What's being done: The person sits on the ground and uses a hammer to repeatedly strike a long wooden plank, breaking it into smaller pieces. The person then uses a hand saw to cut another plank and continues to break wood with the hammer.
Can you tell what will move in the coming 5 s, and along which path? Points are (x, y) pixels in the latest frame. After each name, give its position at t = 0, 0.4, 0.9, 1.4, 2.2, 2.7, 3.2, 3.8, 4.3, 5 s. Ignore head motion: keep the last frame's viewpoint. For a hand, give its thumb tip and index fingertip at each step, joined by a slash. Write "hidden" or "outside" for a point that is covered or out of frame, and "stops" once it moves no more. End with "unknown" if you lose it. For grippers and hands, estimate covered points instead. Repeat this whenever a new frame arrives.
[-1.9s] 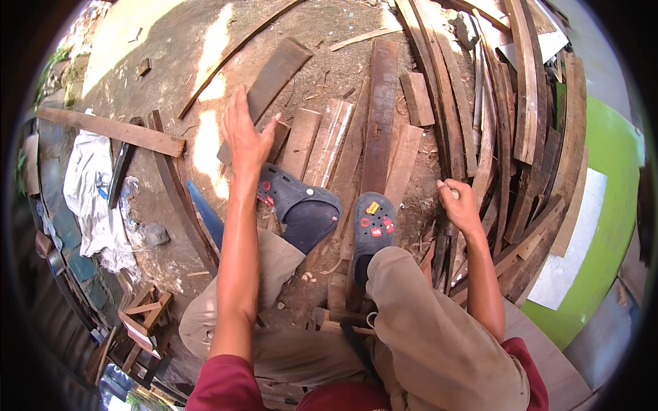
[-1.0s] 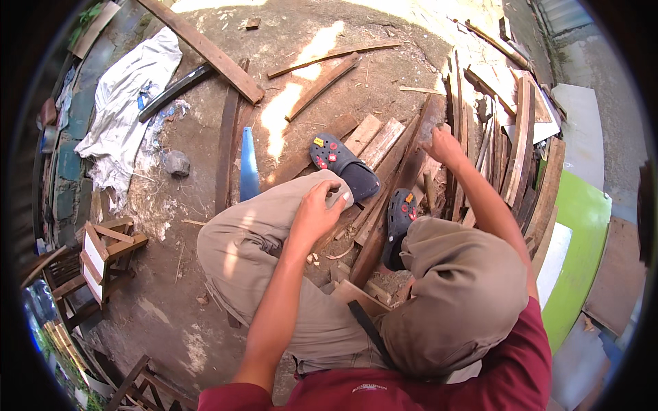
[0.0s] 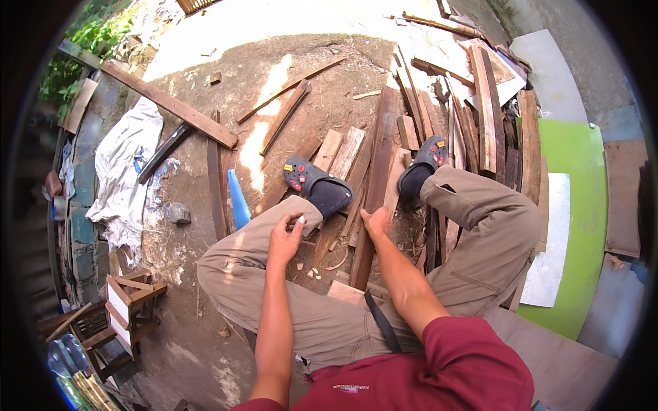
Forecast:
long dark wooden plank: (377, 183) (394, 145) (439, 65) (342, 13) (220, 252) (252, 197) (350, 159) (343, 161) (352, 168) (355, 181)
left hand: (302, 219)/(301, 214) (306, 217)/(306, 210) (317, 210)/(317, 203) (189, 221)/(187, 153) (162, 345)/(151, 300) (118, 299)/(139, 261) (182, 175)/(207, 156) (192, 182)/(201, 168) (233, 171)/(251, 162) (298, 177)/(309, 179)
right hand: (361, 210)/(381, 208) (391, 118)/(403, 121) outside outside (357, 184)/(327, 190) (375, 173)/(355, 167) (453, 177)/(445, 171) (457, 178)/(444, 163) (466, 181)/(453, 171) (479, 175)/(477, 172)

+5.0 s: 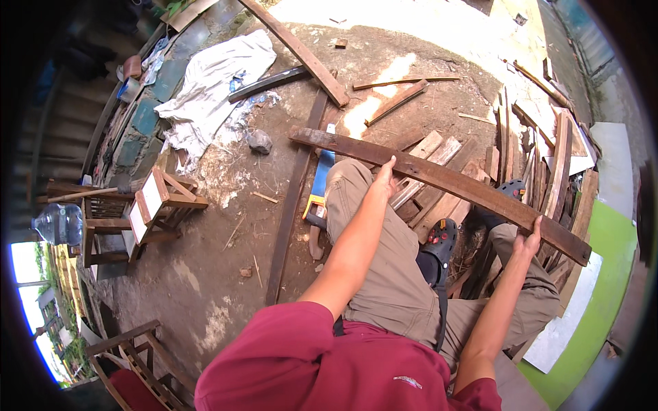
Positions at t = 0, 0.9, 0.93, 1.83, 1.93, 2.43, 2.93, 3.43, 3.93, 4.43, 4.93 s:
long dark wooden plank: (442, 180) (468, 200) (465, 201) (417, 179) stops
hand saw with orange handle: (322, 180) (322, 180) (322, 180) (322, 180) (322, 180) (322, 180) (322, 180) (328, 182) (328, 183) (319, 218) (402, 167)
left hand: (397, 154)/(402, 162) (395, 168)/(397, 168) (394, 169)/(396, 170) (564, 226)/(561, 222) (555, 199)/(549, 192) (531, 173)/(530, 169) (315, 227)/(314, 230) (330, 216)/(319, 222) (331, 209)/(316, 219) (309, 233)/(311, 232) (419, 225)/(425, 201)
right hand: (541, 218)/(538, 217) (518, 217)/(511, 227) (514, 222)/(507, 233) (493, 250)/(490, 252) (473, 239)/(465, 243) (538, 218)/(531, 220) (402, 219)/(398, 225) (412, 216)/(409, 224) (396, 214)/(397, 220) (375, 221)/(379, 225) (423, 238)/(423, 209)

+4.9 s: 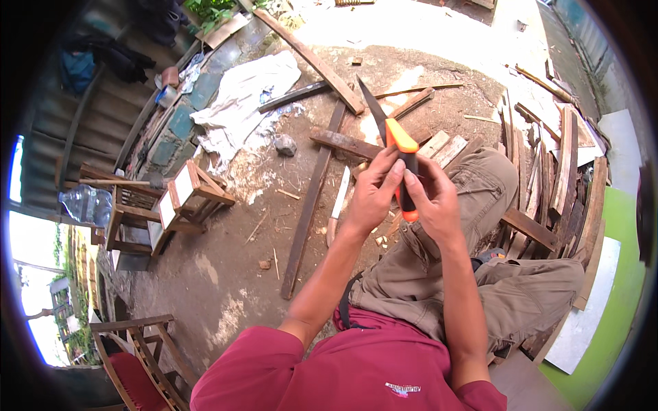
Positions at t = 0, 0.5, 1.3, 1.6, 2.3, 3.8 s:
long dark wooden plank: (370, 152) (370, 152) (444, 195) (445, 193) (461, 173) (456, 180)
hand saw with orange handle: (391, 134) (569, 189) (578, 241) (578, 240) (585, 244) (564, 260)
left hand: (400, 163)/(407, 149) (535, 152)/(536, 161) (449, 206)/(463, 192) (449, 206)/(465, 192) (438, 163)/(455, 154) (445, 180)/(461, 168)
right hand: (406, 176)/(407, 157) (566, 224)/(566, 221) (567, 304)/(559, 307) (567, 303)/(558, 305) (562, 303)/(550, 303) (546, 289)/(540, 289)

